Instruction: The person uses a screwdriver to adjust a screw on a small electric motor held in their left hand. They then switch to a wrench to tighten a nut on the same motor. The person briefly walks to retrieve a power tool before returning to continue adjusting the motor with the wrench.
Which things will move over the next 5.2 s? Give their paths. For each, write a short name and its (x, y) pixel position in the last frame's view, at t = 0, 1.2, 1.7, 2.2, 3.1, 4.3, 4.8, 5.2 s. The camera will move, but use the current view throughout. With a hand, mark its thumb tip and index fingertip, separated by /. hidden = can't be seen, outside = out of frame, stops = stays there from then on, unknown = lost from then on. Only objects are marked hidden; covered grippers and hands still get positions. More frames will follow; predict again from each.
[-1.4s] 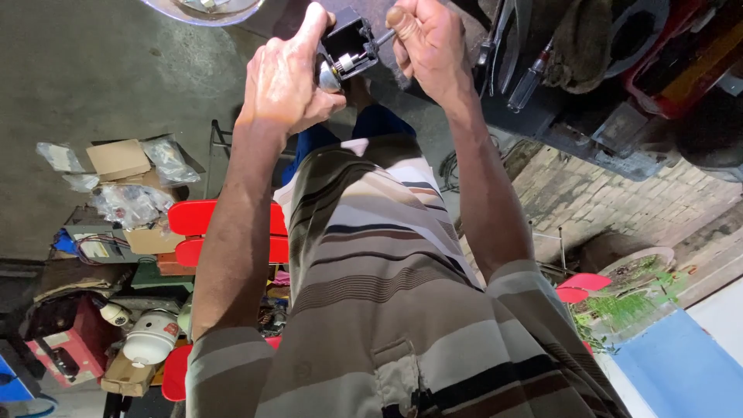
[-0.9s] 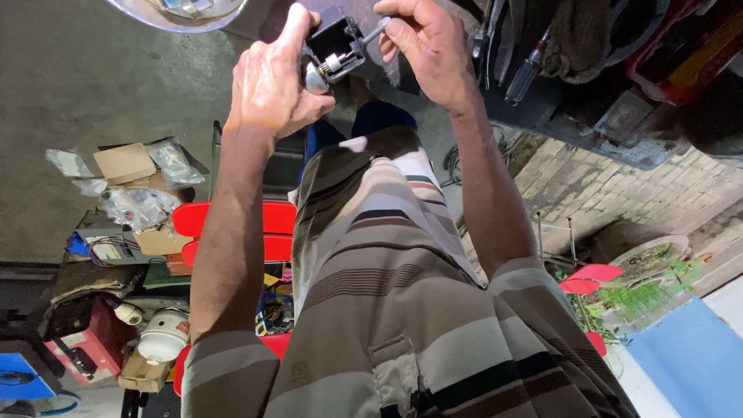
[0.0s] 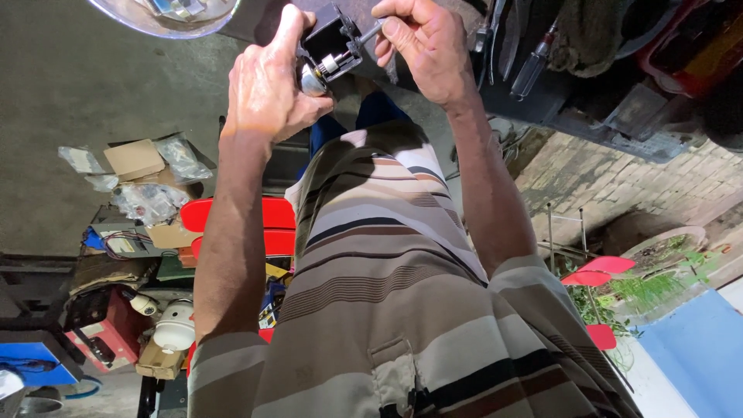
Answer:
small gray screwdriver: (368, 36) (372, 44) (370, 46) (368, 51) stops
right hand: (385, 20)/(375, 14) (387, 37)/(374, 27) (386, 24)/(393, 58) (376, 33)/(405, 64) (377, 25)/(388, 73) (383, 24)/(379, 80) (377, 34)/(375, 69) (380, 29)/(384, 61)

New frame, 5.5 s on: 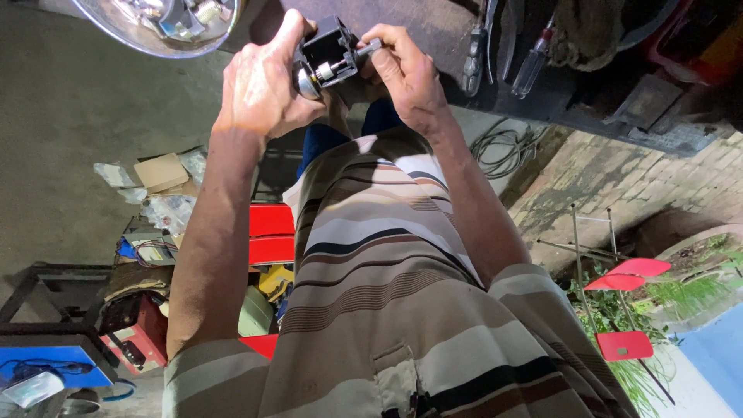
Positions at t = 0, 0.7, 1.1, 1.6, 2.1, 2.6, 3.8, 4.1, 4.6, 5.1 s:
small gray screwdriver: (365, 50) (363, 53) (365, 56) (363, 60) (363, 59) (365, 60) (364, 61) stops
right hand: (377, 53)/(364, 40) (377, 36)/(372, 44) (377, 37)/(366, 46) (379, 45)/(377, 67) (374, 53)/(368, 57) (377, 55)/(365, 53) (375, 54)/(363, 52) (376, 42)/(381, 79) (375, 50)/(386, 78) (375, 58)/(372, 67)

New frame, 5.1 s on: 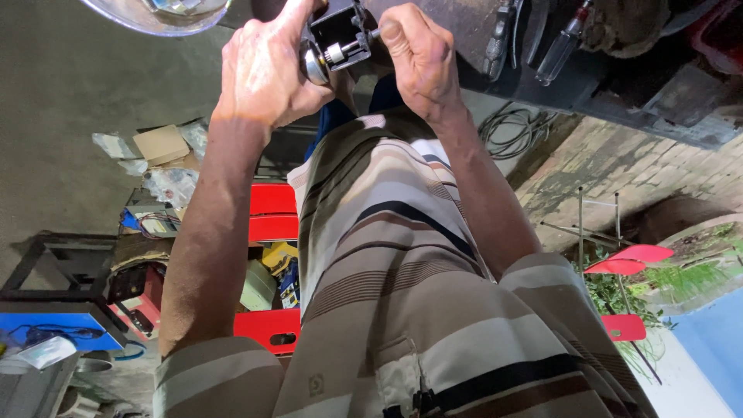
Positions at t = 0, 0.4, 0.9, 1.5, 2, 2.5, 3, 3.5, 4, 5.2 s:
small electric motor with black bracket: (333, 41) (331, 38) (331, 39) (330, 41) (330, 49) (339, 53) (340, 65) (343, 59) (353, 57) (354, 52)
small gray screwdriver: (374, 34) (372, 30) (372, 32) (371, 35) (368, 43) (379, 44) (372, 52) (378, 44) (389, 42) (393, 40)
left hand: (327, 74)/(319, 7) (326, 74)/(317, 8) (321, 77)/(317, 7) (322, 84)/(316, 15) (321, 94)/(314, 21) (335, 91)/(322, 27) (347, 107)/(325, 39) (344, 102)/(326, 36) (349, 94)/(338, 20) (348, 96)/(339, 20)
right hand: (390, 26)/(385, 35) (386, 26)/(375, 26) (385, 19)/(388, 43) (383, 15)/(390, 46) (377, 47)/(380, 40) (375, 56)/(382, 31) (375, 33)/(382, 43) (376, 17)/(398, 43) (399, 36)/(393, 25) (396, 12)/(395, 4)

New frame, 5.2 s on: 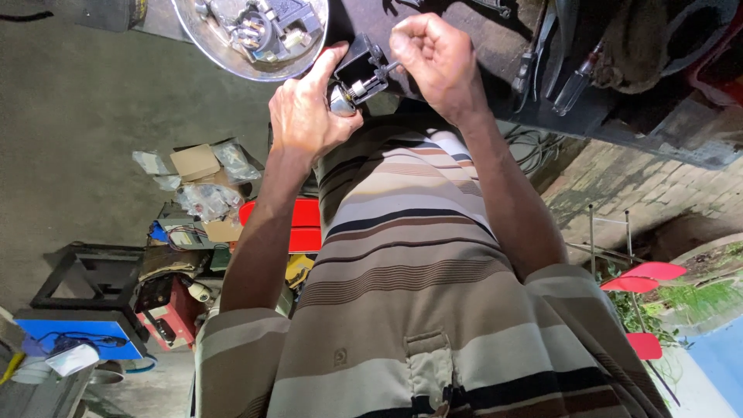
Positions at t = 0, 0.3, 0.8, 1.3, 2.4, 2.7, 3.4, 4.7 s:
small gray screwdriver: (391, 66) (389, 68) (389, 65) (391, 65) (387, 61) (386, 59) (389, 57) (401, 42)
right hand: (394, 42)/(393, 35) (389, 51)/(406, 74) (394, 48)/(401, 65) (405, 68)/(388, 62) (392, 48)/(386, 46) (384, 37)/(398, 57) (399, 49)/(390, 48) (371, 83)/(363, 72)

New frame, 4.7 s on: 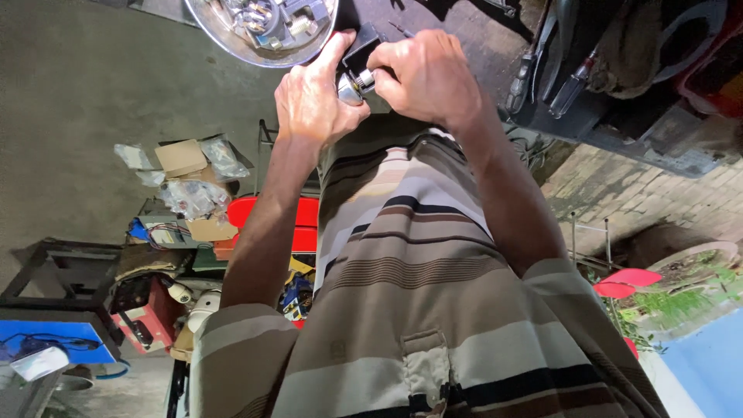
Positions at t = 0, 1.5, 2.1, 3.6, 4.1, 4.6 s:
small electric motor with black bracket: (359, 65) (370, 70) (374, 86) (383, 80) (388, 75) (382, 73)
small gray screwdriver: (401, 30) (401, 30) (451, 49) (414, 79) (425, 75) (416, 65)
left hand: (350, 106)/(350, 37) (382, 106)/(367, 75) (387, 134)/(356, 103) (393, 111)/(381, 88) (394, 106)/(386, 88) (394, 107)/(380, 78)
right hand: (380, 75)/(371, 65) (466, 35)/(478, 22) (461, 43)/(463, 39) (403, 59)/(462, 76) (422, 37)/(450, 68) (427, 48)/(462, 82)

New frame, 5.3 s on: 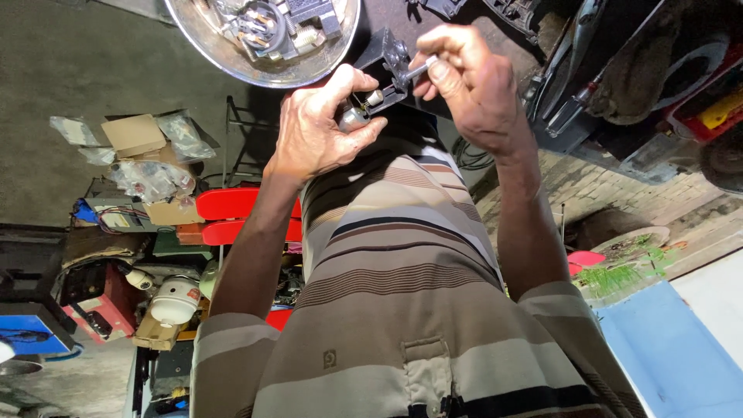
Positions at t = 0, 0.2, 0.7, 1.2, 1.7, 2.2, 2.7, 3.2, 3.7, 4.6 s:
small electric motor with black bracket: (374, 79) (379, 78) (392, 82) (396, 78) (384, 83) (382, 79) (383, 81) (382, 78) (385, 77) (385, 71)
small gray screwdriver: (417, 72) (418, 73) (428, 86) (435, 76) (422, 84) (426, 78) (427, 79) (422, 74) (424, 76) (429, 69)
left hand: (379, 119)/(370, 88) (378, 118)/(373, 86) (388, 118)/(385, 98) (392, 120)/(388, 88) (379, 116)/(374, 50) (378, 116)/(380, 41) (376, 117)/(383, 44) (372, 112)/(380, 39) (374, 114)/(382, 38) (373, 110)/(379, 30)
right hand: (434, 60)/(426, 44) (422, 52)/(457, 90) (447, 69)/(449, 105) (452, 56)/(456, 100) (434, 68)/(453, 89) (439, 57)/(451, 93) (440, 60)/(438, 80) (438, 52)/(448, 81) (431, 59)/(463, 91) (448, 64)/(444, 97)

